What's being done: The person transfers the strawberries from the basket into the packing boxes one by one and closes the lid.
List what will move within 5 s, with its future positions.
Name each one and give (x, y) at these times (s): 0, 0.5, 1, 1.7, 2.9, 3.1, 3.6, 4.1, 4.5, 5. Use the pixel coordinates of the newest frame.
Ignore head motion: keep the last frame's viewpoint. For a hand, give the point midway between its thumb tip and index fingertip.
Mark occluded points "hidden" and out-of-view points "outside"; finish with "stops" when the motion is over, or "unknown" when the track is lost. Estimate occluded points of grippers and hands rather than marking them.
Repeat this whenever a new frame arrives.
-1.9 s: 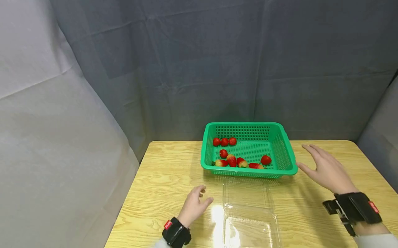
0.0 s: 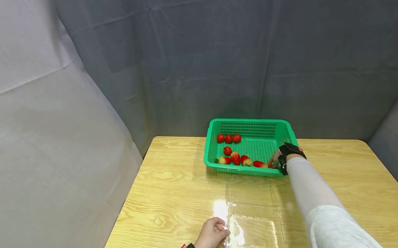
small red strawberry: (271, 166) (271, 165) (250, 186) hidden (254, 234) stops
large red-yellow strawberry: (260, 164) (260, 164) (260, 164) (260, 164) (257, 164) (257, 164) (252, 165) (244, 168) (241, 229) (239, 236)
right hand: (276, 164) (275, 163) (255, 185) unknown

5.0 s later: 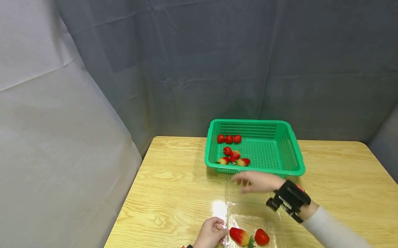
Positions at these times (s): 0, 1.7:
large red-yellow strawberry: (243, 163) (237, 155)
right hand: (240, 187) (240, 157)

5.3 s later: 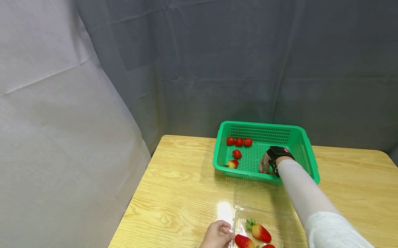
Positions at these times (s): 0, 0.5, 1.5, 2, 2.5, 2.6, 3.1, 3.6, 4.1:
large red-yellow strawberry: hidden (259, 168) (264, 246) stops
left hand: (239, 230) (239, 230) (239, 231) (239, 230) (232, 203) (230, 187) (244, 156) (243, 162) (247, 161)
right hand: (267, 170) (260, 164) (264, 243) unknown

